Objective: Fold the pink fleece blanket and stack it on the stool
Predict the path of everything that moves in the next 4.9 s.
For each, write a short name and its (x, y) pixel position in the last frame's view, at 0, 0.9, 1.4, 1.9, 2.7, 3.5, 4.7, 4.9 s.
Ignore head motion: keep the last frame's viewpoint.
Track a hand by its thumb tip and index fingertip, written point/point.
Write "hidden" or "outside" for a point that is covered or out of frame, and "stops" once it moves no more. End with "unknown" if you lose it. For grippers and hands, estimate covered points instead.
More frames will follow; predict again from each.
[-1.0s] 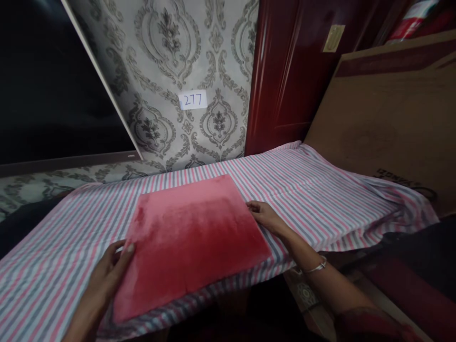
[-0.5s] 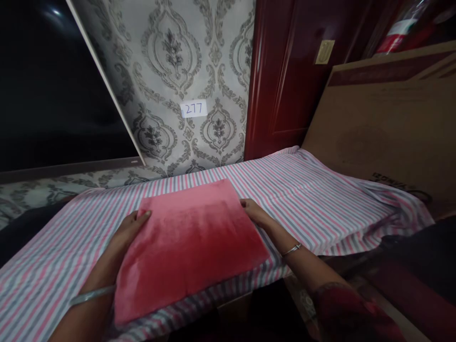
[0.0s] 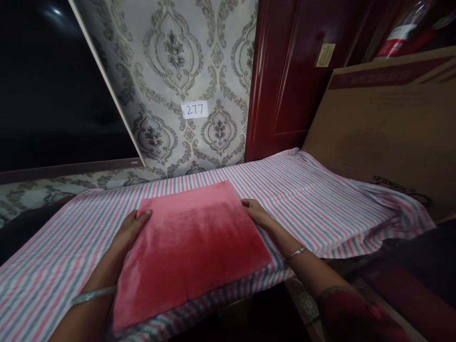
left hand: (151, 210)/(149, 215) (156, 201)/(153, 204) (154, 200)/(153, 207) unknown
right hand: (234, 209)/(235, 210) (231, 199)/(231, 201) (233, 193)/(235, 199) (233, 193)/(236, 199) (224, 190)/(223, 186) (211, 201)/(214, 193) unknown

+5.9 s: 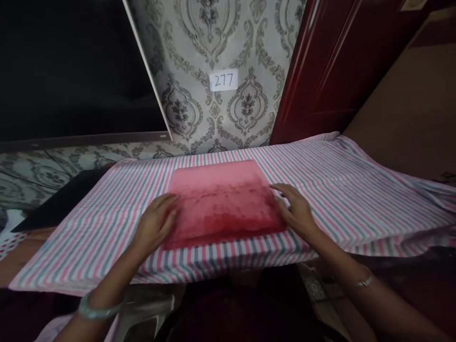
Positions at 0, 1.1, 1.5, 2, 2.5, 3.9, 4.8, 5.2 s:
left hand: (173, 212)/(180, 198) (205, 172)/(200, 170) (205, 171)/(200, 166) (191, 182)/(189, 174) (203, 191)/(201, 178) (223, 223)/(224, 203) (229, 238)/(235, 220) (224, 217)/(230, 198)
right hand: (275, 198)/(267, 188) (229, 167)/(234, 168) (230, 167)/(234, 167) (242, 178)/(244, 169) (238, 187)/(237, 177) (235, 212)/(231, 199) (227, 204)/(220, 191) (219, 223)/(210, 212)

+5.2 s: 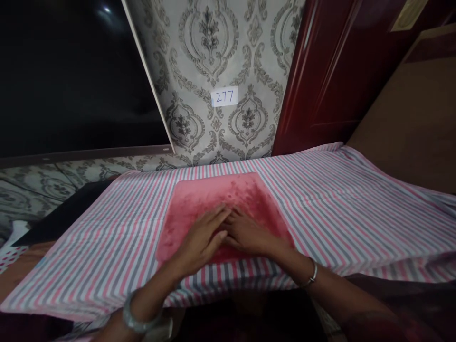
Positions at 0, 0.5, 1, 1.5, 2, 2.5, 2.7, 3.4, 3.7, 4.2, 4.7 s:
left hand: (225, 234)/(232, 213) (230, 204)/(235, 190) (232, 196)/(233, 185) (231, 195)/(232, 183) (259, 204)/(266, 194) (262, 190)/(261, 179) (262, 190)/(261, 180) (262, 189)/(259, 176) (238, 200)/(242, 190) (206, 210)/(213, 197) (203, 191)/(205, 183)
right hand: (220, 240)/(211, 227) (217, 248)/(207, 231) (219, 250)/(207, 230) (217, 247)/(207, 229) (248, 243)/(239, 226) (252, 244)/(240, 225) (252, 244)/(240, 225) (251, 242)/(241, 226) (247, 239)/(237, 225) (188, 254)/(178, 240) (190, 254)/(178, 242)

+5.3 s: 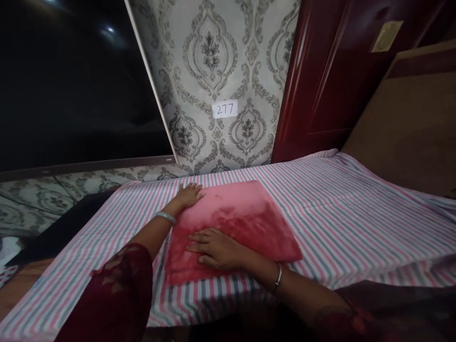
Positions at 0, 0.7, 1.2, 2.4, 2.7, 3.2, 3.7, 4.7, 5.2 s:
left hand: (206, 193)/(203, 187) (237, 208)/(241, 195) (235, 197)/(235, 188) (263, 198)/(265, 189) (263, 195)/(263, 187) (262, 193)/(261, 184) (252, 218)/(250, 201) (250, 260)/(250, 230) (199, 246)/(198, 227)
right hand: (196, 262)/(185, 251) (220, 273)/(206, 251) (220, 269)/(206, 248) (254, 246)/(243, 233) (254, 246)/(243, 233) (253, 244)/(242, 232) (259, 230)/(248, 222) (253, 234)/(247, 218) (229, 247)/(224, 226)

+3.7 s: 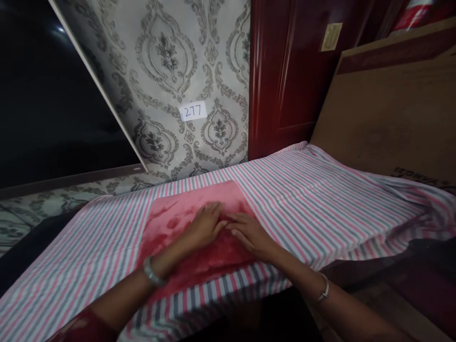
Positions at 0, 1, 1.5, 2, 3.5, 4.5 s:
left hand: (225, 221)/(224, 203) (226, 264)/(224, 234) (172, 260)/(171, 239) (175, 263)/(173, 243) (148, 244)/(150, 236) (168, 270)/(166, 253)
right hand: (230, 233)/(221, 226) (228, 237)/(222, 221) (203, 255)/(197, 234) (204, 256)/(197, 235) (249, 229)/(251, 212) (246, 188)/(247, 186)

